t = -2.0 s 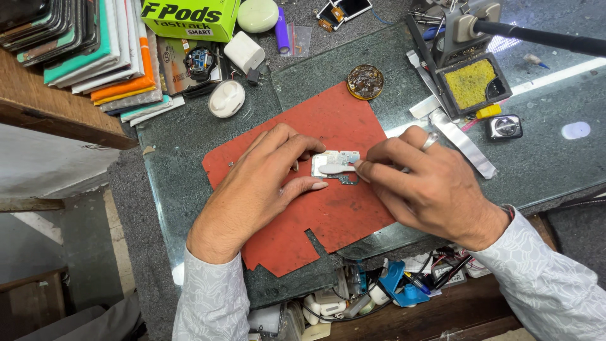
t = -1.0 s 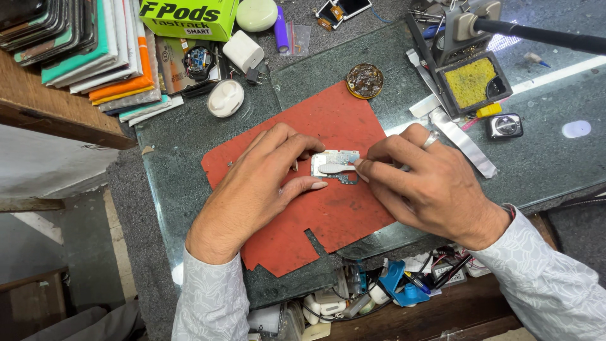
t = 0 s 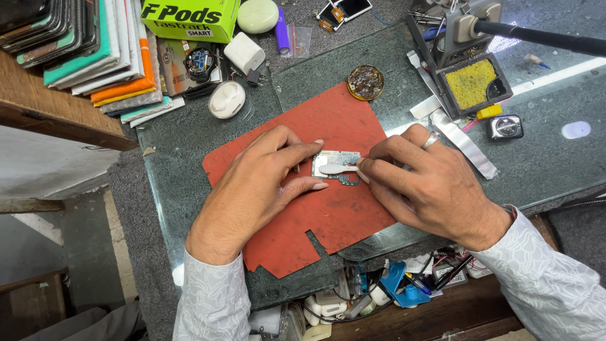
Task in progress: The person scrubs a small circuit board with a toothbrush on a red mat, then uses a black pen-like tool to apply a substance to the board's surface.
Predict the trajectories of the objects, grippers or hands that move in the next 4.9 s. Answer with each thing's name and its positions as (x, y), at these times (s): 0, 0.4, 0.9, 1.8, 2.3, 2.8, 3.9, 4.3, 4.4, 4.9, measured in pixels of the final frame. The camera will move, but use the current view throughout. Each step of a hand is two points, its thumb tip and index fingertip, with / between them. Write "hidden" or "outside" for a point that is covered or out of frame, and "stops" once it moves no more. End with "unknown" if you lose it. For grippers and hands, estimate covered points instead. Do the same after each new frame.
white and yellow toothbrush: (350, 169) (349, 168) (348, 169) (350, 172) (351, 172) (354, 165) (358, 159) (356, 158) (355, 156) (355, 152)
left hand: (324, 189)/(322, 145) (325, 190)/(319, 148) (324, 189)/(321, 138) (329, 186)/(316, 139) (328, 187)/(316, 148) (328, 186)/(314, 152) (317, 155)/(290, 141) (297, 142)/(282, 136) (292, 140)/(281, 137) (246, 111)/(240, 105)
right hand: (370, 182)/(364, 169) (370, 182)/(365, 170) (368, 181)/(364, 169) (370, 181)/(369, 172) (371, 183)/(368, 172) (372, 178)/(368, 168) (373, 170)/(372, 157) (371, 172)/(370, 159) (372, 173)/(366, 157) (377, 170)/(368, 156)

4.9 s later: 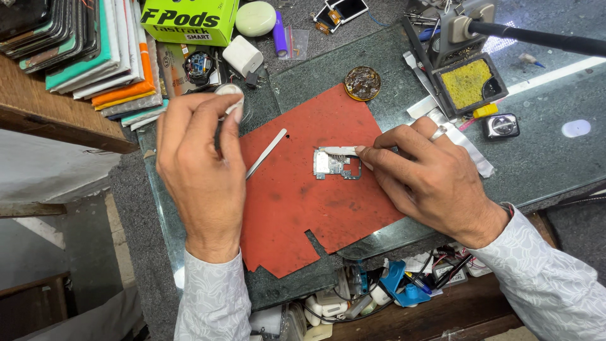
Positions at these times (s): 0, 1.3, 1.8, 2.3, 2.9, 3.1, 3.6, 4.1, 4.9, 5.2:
white and yellow toothbrush: (351, 151) (356, 149) (365, 137) (374, 127) (396, 136) stops
black soldering iron: (537, 38) (537, 38) (537, 38) (537, 38) (537, 38) (540, 36) (551, 63) (548, 66) stops
left hand: (242, 112)/(236, 106) (326, 185)/(322, 148) (320, 183)/(321, 143) (321, 186)/(322, 147) (318, 187)/(324, 152) (319, 187)/(325, 151) stops
right hand: (373, 168)/(363, 155) (372, 166)/(367, 152) (382, 149)/(381, 138) (388, 138)/(385, 125) (510, 66)/(537, 47) (525, 61)/(524, 44) (539, 82)/(537, 71) (534, 80)/(528, 76) (528, 75)/(521, 74) (531, 73)/(521, 73)

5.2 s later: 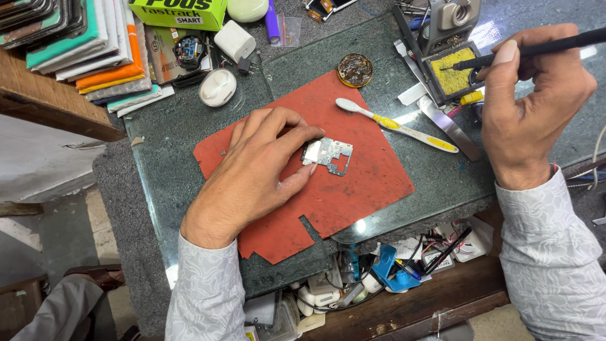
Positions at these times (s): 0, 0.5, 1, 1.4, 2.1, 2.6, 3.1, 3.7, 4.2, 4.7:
black soldering iron: (530, 51) (529, 51) (529, 52) (530, 52) (539, 58) (539, 63) (503, 73) (519, 84) (530, 90) (542, 97)
right hand: (516, 61)/(507, 62) (514, 60)/(507, 62) (514, 62)/(507, 59) (513, 61)/(506, 62) (520, 63)/(512, 64) (547, 60)/(538, 62) (518, 68)/(497, 97) (494, 69)/(493, 80) (496, 71)/(493, 71) (505, 66)/(500, 69)

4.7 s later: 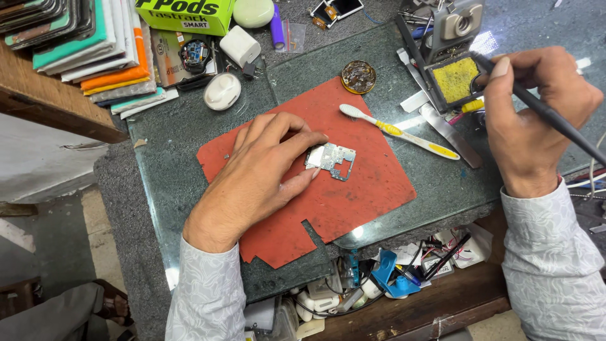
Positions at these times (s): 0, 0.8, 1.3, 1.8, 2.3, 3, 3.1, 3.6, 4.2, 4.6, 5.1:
black soldering iron: (540, 107) (541, 105) (517, 115) (495, 158) (430, 192) (421, 192) stops
right hand: (504, 76)/(499, 79) (506, 64)/(505, 76) (495, 87)/(492, 82) (447, 121)/(432, 111) (374, 177)/(376, 165) (366, 178)/(360, 162) stops

